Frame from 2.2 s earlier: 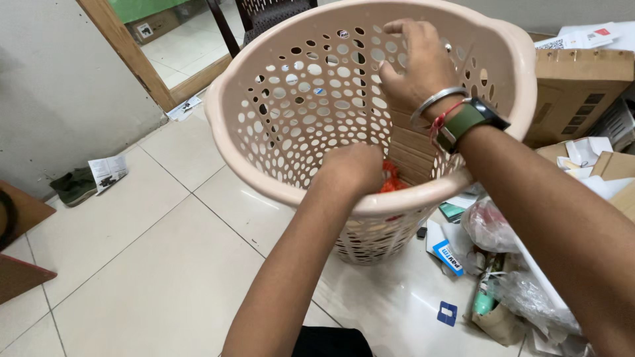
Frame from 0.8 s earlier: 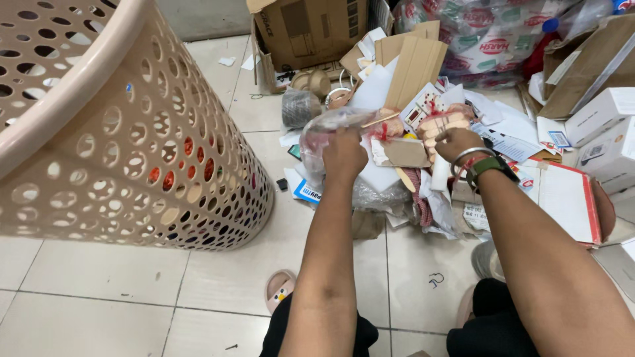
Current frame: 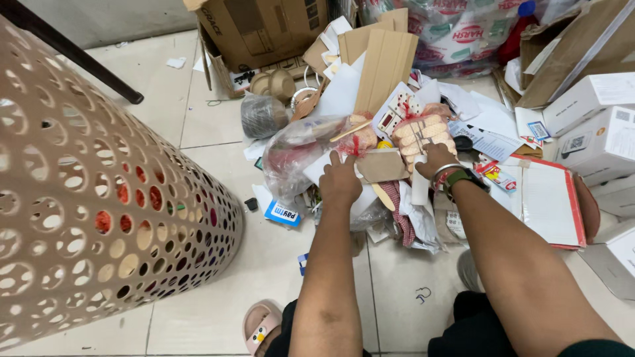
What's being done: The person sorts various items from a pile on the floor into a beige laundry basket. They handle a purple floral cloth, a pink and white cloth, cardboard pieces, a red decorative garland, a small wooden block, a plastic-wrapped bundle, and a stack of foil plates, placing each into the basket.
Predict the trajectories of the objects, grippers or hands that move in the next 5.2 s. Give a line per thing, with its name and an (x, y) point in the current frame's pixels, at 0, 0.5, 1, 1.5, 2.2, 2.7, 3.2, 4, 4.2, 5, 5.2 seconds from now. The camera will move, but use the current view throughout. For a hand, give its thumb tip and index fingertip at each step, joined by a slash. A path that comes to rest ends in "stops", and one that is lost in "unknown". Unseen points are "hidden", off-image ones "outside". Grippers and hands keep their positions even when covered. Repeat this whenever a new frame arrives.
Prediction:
large red mesh pack of wooden spoons: (422, 139) (419, 138) (418, 146) (407, 132) (341, 142) (310, 149) (303, 165) hidden outside outside outside
left hand: (352, 182)/(353, 159) (349, 183)/(354, 159) (348, 176)/(349, 154) (339, 153)/(335, 133) (326, 132)/(324, 126) (264, 83)/(284, 108) (247, 75)/(268, 86) outside outside outside outside
right hand: (418, 168)/(426, 149) (420, 147)/(451, 128) (417, 146)/(445, 148) (401, 127)/(426, 111) (367, 86)/(353, 90) (346, 73)/(331, 75) (357, 66)/(332, 66) outside outside outside outside

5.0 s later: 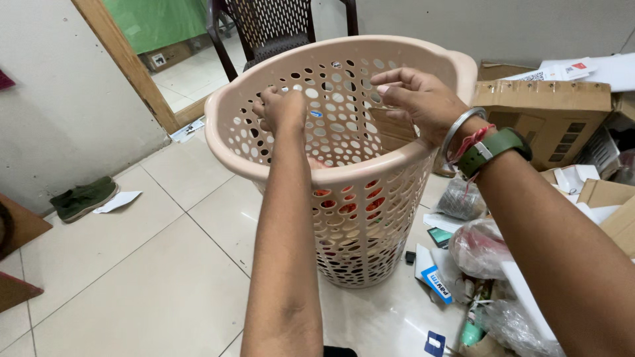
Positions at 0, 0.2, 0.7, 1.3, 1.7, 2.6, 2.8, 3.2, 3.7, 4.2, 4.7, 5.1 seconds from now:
small red mesh pack of wooden spoons: (555, 255) (555, 255) (555, 255) (555, 255) (559, 252) (564, 240) (561, 230) (550, 225) (518, 259) (512, 244) (515, 250) (516, 256)
small brown and white cardboard piece: (578, 296) (578, 296) (578, 296) (578, 296) (578, 296) (561, 282) (560, 281) (562, 283) outside outside stops
loose wooden spoon: hidden hidden hidden hidden hidden hidden hidden (565, 271) (565, 271) (565, 271) (565, 271) (579, 273)
left hand: (297, 99)/(272, 91) (294, 89)/(288, 71) (472, 77)/(476, 65) (533, 203)/(536, 192) (566, 274)/(545, 246) (559, 219)/(554, 220) (550, 206)/(544, 207) (551, 189)/(546, 194) (534, 241)/(503, 226) (532, 276)/(488, 245) (511, 278)/(487, 243) (508, 280)/(485, 245)
right hand: (382, 88)/(376, 82) (383, 85)/(375, 80) (398, 164)/(401, 141) (587, 247)/(585, 242) (554, 281)/(556, 279) (542, 285)/(560, 266) (536, 299)/(561, 261) (542, 303)/(568, 271) outside (536, 294)/(547, 287) (535, 293)/(542, 289) (549, 294)/(558, 289)

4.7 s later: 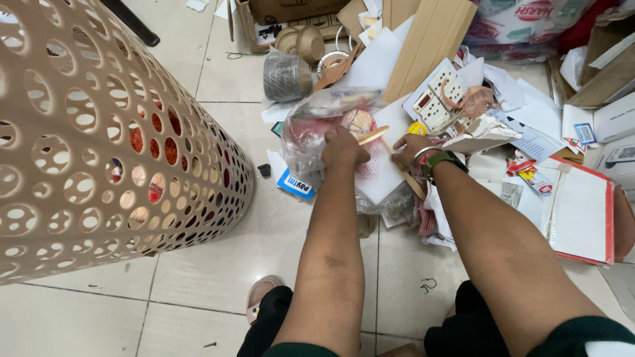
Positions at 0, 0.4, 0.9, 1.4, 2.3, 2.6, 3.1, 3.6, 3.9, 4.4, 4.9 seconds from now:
small red mesh pack of wooden spoons: (361, 127) (363, 134) (376, 121) (380, 105) (374, 104) (363, 83) (340, 35) hidden hidden outside outside
loose wooden spoon: (389, 147) (405, 145) (421, 125) (413, 101) hidden hidden hidden hidden hidden hidden hidden
left hand: (366, 159)/(336, 131) (362, 164)/(334, 135) (378, 148)/(368, 119) (384, 112)/(371, 114) (377, 113)/(373, 106) (371, 108)/(339, 85) (354, 89)/(298, 27) unknown
right hand: (391, 158)/(397, 150) (403, 151)/(410, 142) (418, 120)/(417, 122) (411, 104)/(411, 102) (403, 62)/(379, 86) (349, 93)/(347, 89) (335, 53)/(335, 42) unknown

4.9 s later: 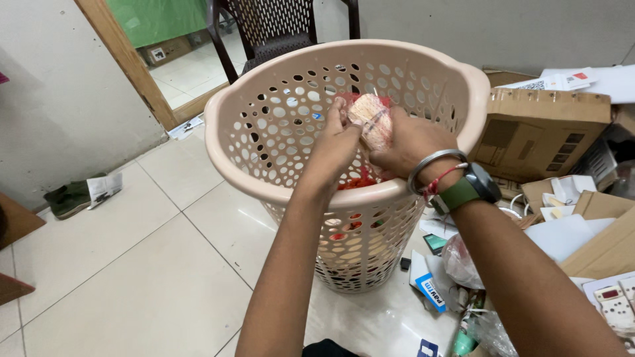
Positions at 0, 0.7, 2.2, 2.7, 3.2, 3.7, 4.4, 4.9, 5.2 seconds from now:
left hand: (357, 122)/(339, 97) (366, 124)/(353, 102) (612, 258)/(624, 237) (632, 318)/outside (574, 338)/(563, 308) (617, 353)/(627, 327) (581, 342)/(600, 337) (573, 346)/(597, 340) outside
right hand: (374, 158)/(395, 126) (370, 136)/(396, 92) (537, 326)/(567, 326) outside outside outside outside outside outside

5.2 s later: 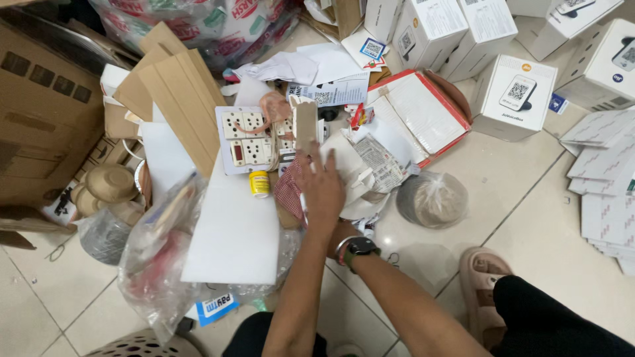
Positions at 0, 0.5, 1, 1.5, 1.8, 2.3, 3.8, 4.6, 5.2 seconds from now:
plastic-wrapped stack of paper bowls: (433, 200) (436, 203) (439, 180) (261, 194) (204, 201) (158, 222) hidden hidden hidden
left hand: (339, 174)/(331, 149) (425, 230)/(453, 192) (445, 204)/(427, 156) (278, 212)/(210, 204) (205, 236)/(144, 232) (158, 255)/(85, 248) unknown
right hand: (318, 233)/(310, 207) (322, 235)/(312, 215) (315, 229)/(307, 208) (305, 214)/(301, 210) (250, 136)/(228, 148) (192, 216)/(174, 188) unknown

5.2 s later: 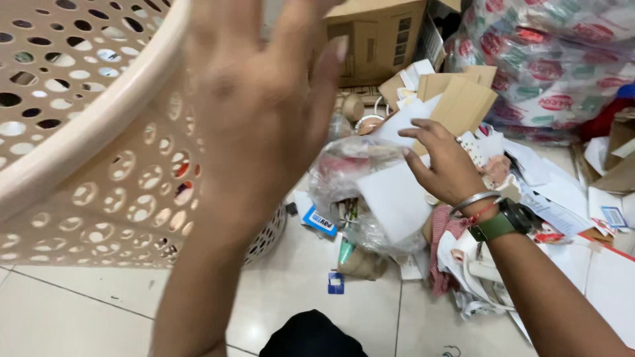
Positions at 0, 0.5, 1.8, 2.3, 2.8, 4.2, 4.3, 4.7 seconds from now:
brown paper bowls: (349, 105) (349, 105) (349, 105) (349, 105) (353, 119) (356, 126) (363, 125) hidden
left hand: (324, 71)/(309, 23) (431, 187)/(424, 171) (361, 157)/(353, 164) (356, 113)/(340, 98) (356, 127)/(348, 102) (356, 135)/(347, 118) (360, 127)/(352, 120) (371, 134)/(376, 122)
right hand: (406, 155)/(404, 133) (485, 248)/(493, 237) (372, 184)/(378, 156) (373, 199)/(379, 168) stops

